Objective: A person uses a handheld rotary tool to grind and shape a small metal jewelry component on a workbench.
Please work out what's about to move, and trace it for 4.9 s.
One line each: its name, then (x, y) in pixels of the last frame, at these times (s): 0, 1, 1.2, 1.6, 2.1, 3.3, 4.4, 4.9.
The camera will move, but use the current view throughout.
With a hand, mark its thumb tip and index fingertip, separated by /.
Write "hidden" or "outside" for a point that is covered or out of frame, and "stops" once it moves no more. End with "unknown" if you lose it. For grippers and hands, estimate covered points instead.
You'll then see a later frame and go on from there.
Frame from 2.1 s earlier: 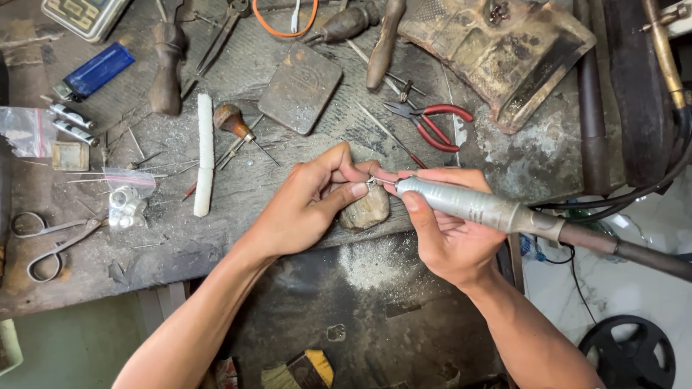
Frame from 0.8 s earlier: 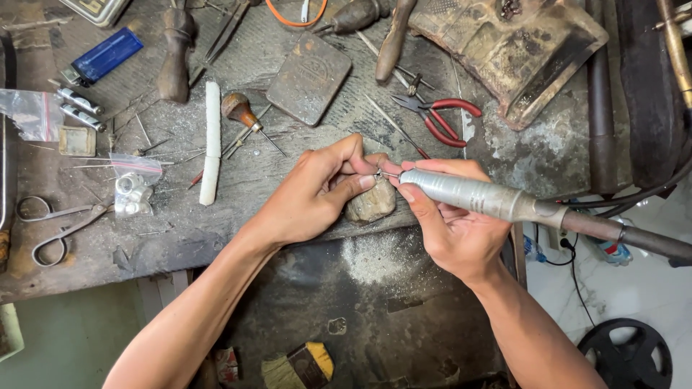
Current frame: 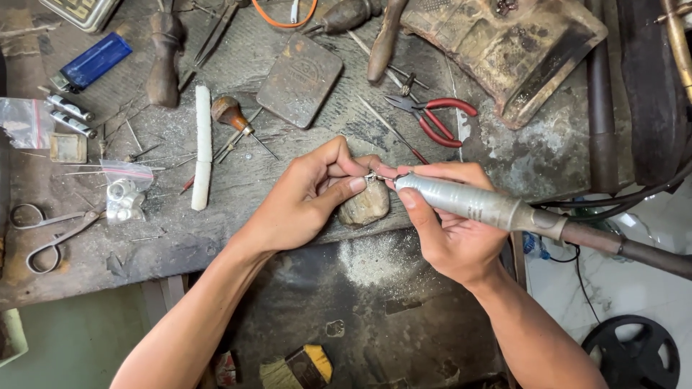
silver rotary tool handpiece: (465, 202) (460, 205) (458, 204) (459, 201) (462, 202) (483, 208) (477, 208) (462, 208)
left hand: (365, 178)/(342, 183) (365, 181)/(347, 187) (364, 182)/(345, 187) (364, 181)/(346, 188) (364, 181)/(344, 186) (362, 184)/(349, 179) (369, 188)/(361, 182) (368, 187)/(358, 177)
right hand: (404, 195)/(420, 171) (395, 198)/(410, 172) (396, 195)/(409, 174) (395, 193)/(406, 172) (396, 195)/(407, 172) (432, 199)/(447, 175) (427, 201)/(442, 176) (409, 204)/(425, 180)

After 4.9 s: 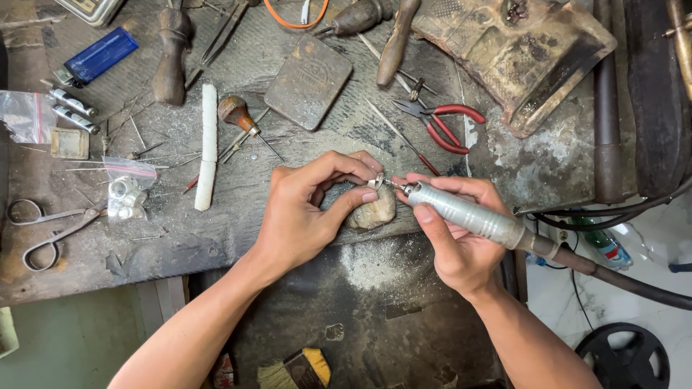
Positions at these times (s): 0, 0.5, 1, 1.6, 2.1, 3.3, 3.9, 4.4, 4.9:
silver rotary tool handpiece: (470, 215) (477, 217) (484, 215) (482, 214) (481, 213) (480, 211) (485, 212) (489, 219) (489, 220)
small silver ring: (376, 182) (377, 180) (376, 177) (374, 176) (371, 174) (376, 177) (353, 175) (324, 201) (326, 206)
left hand: (377, 191)/(368, 181) (377, 191)/(367, 181) (373, 187)/(373, 180) (366, 181)/(365, 170) (366, 175)/(366, 167) (369, 181)/(370, 172) (356, 189)/(349, 189) (295, 241)/(338, 217) (362, 302)/(399, 283)
right hand: (417, 210)/(433, 185) (428, 209)/(442, 186) (432, 208)/(448, 184) (432, 208)/(448, 186) (431, 208)/(447, 186) (431, 207)/(448, 182) (435, 207)/(449, 185) (439, 212)/(451, 189) (437, 215)/(451, 192)

